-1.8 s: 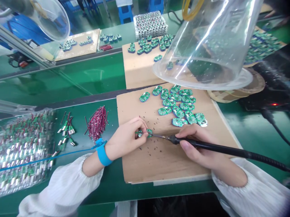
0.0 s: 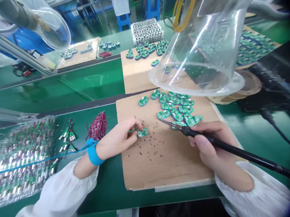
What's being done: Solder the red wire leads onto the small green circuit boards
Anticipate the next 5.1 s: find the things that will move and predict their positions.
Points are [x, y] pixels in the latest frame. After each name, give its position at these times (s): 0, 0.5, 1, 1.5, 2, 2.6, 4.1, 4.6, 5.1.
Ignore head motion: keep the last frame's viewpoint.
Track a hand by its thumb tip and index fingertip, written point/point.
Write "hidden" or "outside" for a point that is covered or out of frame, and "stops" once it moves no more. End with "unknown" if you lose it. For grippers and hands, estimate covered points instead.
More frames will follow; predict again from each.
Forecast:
black soldering iron: [209, 140] [206, 142] [200, 147] [198, 147] [199, 145] [199, 145] [196, 147] stops
left hand: [135, 134]/[142, 130] [143, 135]/[143, 133] [143, 136]/[145, 139] [143, 136]/[144, 139] [144, 134]/[144, 135] [143, 136]/[143, 135] [144, 136]/[145, 136] stops
right hand: [194, 136]/[194, 130] [188, 139]/[188, 133] [180, 144]/[179, 141] [178, 144]/[177, 141] [181, 142]/[180, 138] [180, 143]/[180, 138] [176, 146]/[175, 142] stops

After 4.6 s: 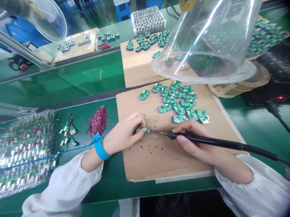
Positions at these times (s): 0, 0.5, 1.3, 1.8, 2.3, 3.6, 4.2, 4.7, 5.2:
black soldering iron: [197, 139] [197, 139] [206, 132] [201, 135] [200, 135] [204, 136] [204, 137] [206, 135] [202, 135]
right hand: [177, 137]/[175, 134] [177, 138]/[175, 134] [189, 130]/[190, 126] [182, 134]/[184, 132] [180, 133]/[181, 132] [186, 133]/[187, 133] [186, 133]/[187, 133] [189, 132]/[189, 131] [183, 132]/[184, 131]

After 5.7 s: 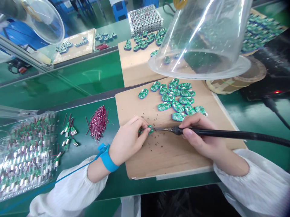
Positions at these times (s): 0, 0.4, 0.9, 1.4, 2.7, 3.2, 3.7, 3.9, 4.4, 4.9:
black soldering iron: [200, 132] [204, 130] [205, 131] [201, 133] [209, 130] [203, 126] [198, 122] [199, 122] [185, 135] [155, 135]
small green circuit board: [148, 130] [148, 130] [148, 131] [148, 131] [147, 131] [108, 103] [27, 83] stops
left hand: [148, 129]/[147, 132] [147, 129]/[147, 132] [149, 132]/[148, 135] [148, 132]/[148, 135] [146, 131]/[147, 135] [104, 106]/[105, 98] [118, 81]/[118, 76] [149, 92]/[149, 83] [122, 112]/[123, 107] [100, 109]/[100, 114]
right hand: [182, 130]/[183, 128] [186, 127]/[186, 127] [185, 128]/[186, 128] [182, 132]/[183, 131] [191, 125]/[191, 127] unknown

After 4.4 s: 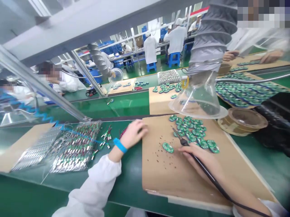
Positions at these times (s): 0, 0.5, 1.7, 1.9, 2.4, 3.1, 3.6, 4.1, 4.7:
black soldering iron: [197, 160] [170, 153] [172, 148] [175, 147] [191, 149] [202, 151] [198, 152] stops
small green circuit board: [168, 148] hidden [166, 144] stops
red wire lead: hidden hidden [149, 134] [159, 139] [159, 146] stops
left hand: [146, 130]/[148, 127] [131, 125]/[129, 129] [148, 133]/[146, 137] [158, 141]/[159, 141] [161, 147]/[160, 148] [160, 148]/[158, 151] stops
right hand: [187, 153]/[180, 151] [169, 151]/[160, 147] [166, 148]/[161, 142] [167, 149]/[162, 141] [182, 146]/[177, 139] [190, 151]/[188, 147] [187, 153]/[185, 147] [187, 154]/[184, 148] [185, 155]/[183, 148]

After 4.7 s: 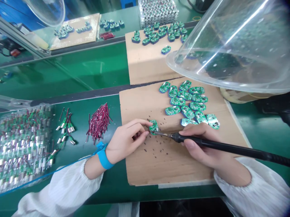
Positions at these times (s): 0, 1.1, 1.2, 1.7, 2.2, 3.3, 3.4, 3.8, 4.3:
black soldering iron: [203, 142] [203, 140] [203, 140] [217, 136] hidden [182, 132] [182, 132] [184, 136] [185, 137]
small green circuit board: [153, 127] [153, 127] [153, 127] [154, 127] hidden [157, 136] stops
red wire lead: [148, 133] [148, 132] [148, 132] [148, 132] [140, 128] [156, 121] [159, 125] [145, 122] [157, 131]
left hand: [146, 133]/[144, 138] [146, 133]/[144, 139] [147, 133]/[144, 138] [147, 132]/[144, 138] [131, 123]/[129, 121] [153, 127]/[153, 127] [156, 130]/[155, 128] [161, 134]/[159, 132] [160, 131]/[158, 132]
right hand: [182, 141]/[181, 135] [183, 140]/[182, 133] [181, 140]/[181, 133] [199, 132]/[198, 130] unknown

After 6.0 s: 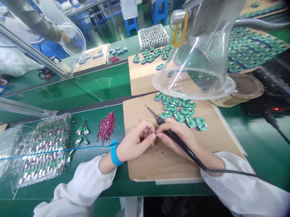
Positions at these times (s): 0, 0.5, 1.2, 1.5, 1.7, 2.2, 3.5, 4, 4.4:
black soldering iron: [173, 136] [174, 135] [184, 135] [197, 127] [196, 127] [191, 131] [195, 130] [193, 136] [192, 138]
left hand: [156, 135]/[154, 136] [155, 134]/[154, 136] [142, 131]/[141, 135] [144, 131]/[144, 134] [145, 132]/[145, 135] [146, 133]/[146, 135] [145, 139]/[147, 141] stops
right hand: [158, 134]/[159, 135] [158, 132]/[159, 134] [168, 133]/[165, 128] [183, 127]/[183, 125] [181, 125]/[181, 127] [176, 131]/[176, 130] [182, 128]/[182, 129] [177, 138]/[178, 137] [175, 138]/[176, 137]

